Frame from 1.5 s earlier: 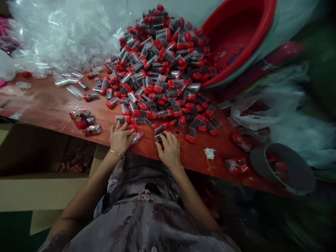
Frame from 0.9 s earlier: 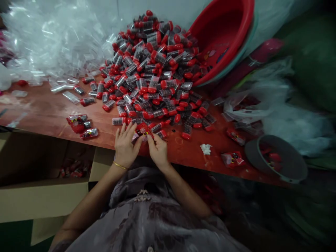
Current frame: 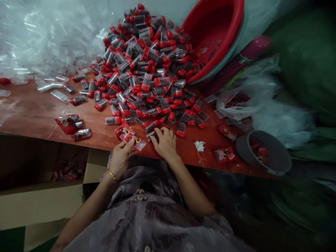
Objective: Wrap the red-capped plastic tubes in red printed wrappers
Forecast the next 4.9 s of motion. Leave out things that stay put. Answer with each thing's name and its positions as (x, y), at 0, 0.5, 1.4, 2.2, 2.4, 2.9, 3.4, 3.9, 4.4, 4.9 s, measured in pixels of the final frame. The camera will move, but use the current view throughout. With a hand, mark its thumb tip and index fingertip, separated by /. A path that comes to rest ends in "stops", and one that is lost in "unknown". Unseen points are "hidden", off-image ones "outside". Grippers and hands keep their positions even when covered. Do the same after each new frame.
red printed wrapper: (135, 141) (138, 142) (146, 149) (147, 138) (144, 138) (143, 136) (137, 137) (128, 141) (87, 124) (87, 124)
red-capped plastic tube: (153, 135) (158, 144) (162, 155) (160, 149) (157, 149) (154, 148) (149, 146) (134, 143) hidden hidden
red printed wrapper: hidden hidden hidden hidden hidden hidden hidden hidden (124, 134) (132, 132)
red-capped plastic tube: hidden hidden hidden hidden hidden hidden hidden hidden (152, 137) (159, 136)
left hand: (135, 139)/(133, 143) (138, 138)/(136, 141) (143, 145)/(145, 146) (153, 147)/(154, 151) (150, 145)/(153, 150) (149, 143)/(153, 148) (145, 141)/(149, 142) (139, 144)/(144, 145) (98, 125)/(106, 127) (132, 134)/(132, 129)
right hand: (153, 137)/(155, 130) (153, 145)/(162, 144) (159, 156)/(157, 157) (157, 152)/(156, 149) (154, 153)/(152, 149) (153, 152)/(150, 149) (149, 153)/(147, 149) (137, 148)/(144, 154) (148, 136)/(152, 128) (153, 140)/(157, 131)

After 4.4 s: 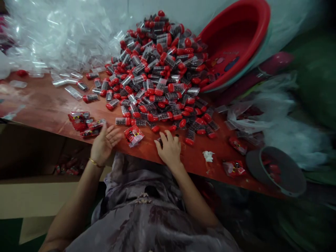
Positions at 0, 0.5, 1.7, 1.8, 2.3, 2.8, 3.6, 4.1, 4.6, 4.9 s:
red printed wrapper: (134, 135) (140, 134) (156, 128) (157, 130) (149, 136) (150, 137) (159, 149) (151, 143) (154, 149) (154, 148)
red-capped plastic tube: (161, 141) (169, 141) hidden hidden (165, 136) (164, 136) (174, 143) (174, 144) (169, 163) (167, 163)
left hand: (109, 124)/(117, 126) (140, 135)/(141, 130) (145, 130)/(142, 126) (145, 129)/(141, 119) (153, 139)/(152, 140) (152, 136)/(149, 137) (162, 148)/(160, 149) (156, 140)/(153, 143) (161, 147)/(157, 147) (159, 144)/(156, 147)
right hand: (157, 140)/(160, 132) (161, 144)/(167, 135) (164, 129)/(162, 139) (164, 131)/(163, 140) (154, 141)/(149, 145) (160, 138)/(168, 130) (165, 148)/(160, 152) (176, 149)/(174, 144) (171, 164)/(166, 162) (170, 164)/(165, 162)

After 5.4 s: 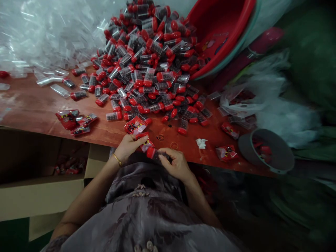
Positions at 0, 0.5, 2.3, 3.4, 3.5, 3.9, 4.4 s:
red printed wrapper: (144, 141) (145, 141) (132, 136) (84, 134) stops
red-capped plastic tube: (156, 155) (157, 155) (138, 138) hidden hidden hidden hidden
crumpled white tissue: (201, 143) (201, 143) (201, 143) (201, 143) (201, 143) (202, 143) (150, 144)
left hand: (151, 138)/(149, 142) (151, 137)/(150, 141) (142, 135)/(145, 138) (137, 126)/(137, 125) (136, 124)/(137, 124) (138, 127)/(137, 125) (152, 146)/(152, 148)
right hand: (160, 155)/(156, 154) (161, 156)/(157, 156) (149, 138)/(149, 145) (158, 139)/(157, 130) (158, 140)/(158, 131) (199, 141)/(206, 138) (156, 150)/(152, 145)

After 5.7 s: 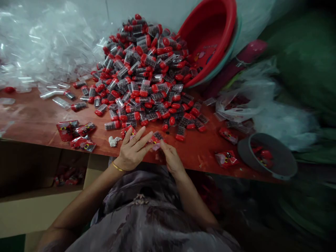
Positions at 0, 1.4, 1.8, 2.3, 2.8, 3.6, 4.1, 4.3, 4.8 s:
red printed wrapper: (155, 142) (140, 149) (143, 150) (140, 149) (142, 144) (143, 144) (138, 143) (139, 144) (140, 147)
red-capped plastic tube: (159, 137) (159, 148) (163, 162) (157, 160) (156, 155) (156, 155) (155, 155) (156, 156) (157, 153)
left hand: (148, 147)/(154, 146) (142, 145)/(140, 148) (145, 145)/(144, 150) (148, 151)/(146, 150) (147, 151)/(148, 151) (140, 142)/(141, 147) (141, 142)/(138, 146) (141, 141)/(140, 144) (143, 144)/(143, 146)
right hand: (160, 141)/(152, 149) (161, 152)/(157, 142) (165, 168)/(162, 156) (158, 166)/(156, 155) (153, 161)/(154, 153) (153, 160)/(154, 153) (157, 160)/(155, 153) (162, 164)/(159, 156) (163, 162)/(154, 159)

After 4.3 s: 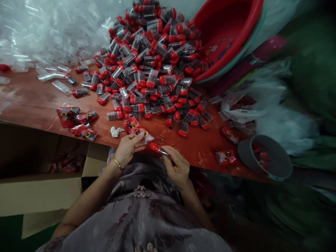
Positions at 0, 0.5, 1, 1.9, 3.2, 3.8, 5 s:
red printed wrapper: (143, 136) (144, 139) (141, 135) (145, 134) (148, 131) (152, 131) (155, 144)
red-capped plastic tube: (159, 149) (160, 146) (158, 142) (157, 145) (157, 145) (160, 145) (171, 142)
left hand: (146, 132)/(143, 136) (148, 136)/(146, 138) (150, 137)/(147, 138) (146, 137)/(148, 144) (160, 144)/(156, 148) (160, 142)/(157, 148) (159, 148)/(155, 150)
right hand: (165, 157)/(162, 149) (166, 155)/(157, 152) (158, 146)/(161, 136) (156, 148)/(158, 150) (157, 147)/(154, 153) (159, 148)/(156, 152) (177, 142)/(173, 150)

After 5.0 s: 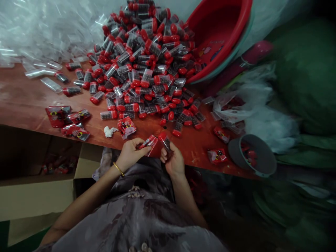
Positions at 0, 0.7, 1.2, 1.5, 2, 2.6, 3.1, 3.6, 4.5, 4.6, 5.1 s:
red printed wrapper: (149, 143) (149, 148) (142, 144) (142, 143) (145, 142) (142, 141) (144, 142) (142, 137) (122, 146) (102, 140) (73, 117)
red-capped plastic tube: (165, 141) (164, 138) (163, 135) (165, 136) (163, 152) (156, 153) (157, 154) (151, 149) (123, 151) (102, 144) hidden
left hand: (152, 148)/(148, 149) (153, 152)/(151, 148) (142, 139)/(142, 144) (142, 139)/(142, 143) (145, 140)/(143, 143) (142, 138)/(140, 141) (145, 140)/(143, 141) (151, 141)/(148, 141) (125, 150)/(127, 157) (106, 143)/(109, 152) (74, 118)/(61, 119)
right hand: (170, 142)/(166, 149) (154, 148)/(152, 149) (167, 139)/(157, 137) (168, 139)/(168, 137) (163, 156)/(165, 155) (156, 155)/(157, 155) (155, 156)/(156, 155) (151, 152)/(151, 146) (128, 157)/(129, 157) (125, 156)/(125, 157) (131, 155)/(130, 159)

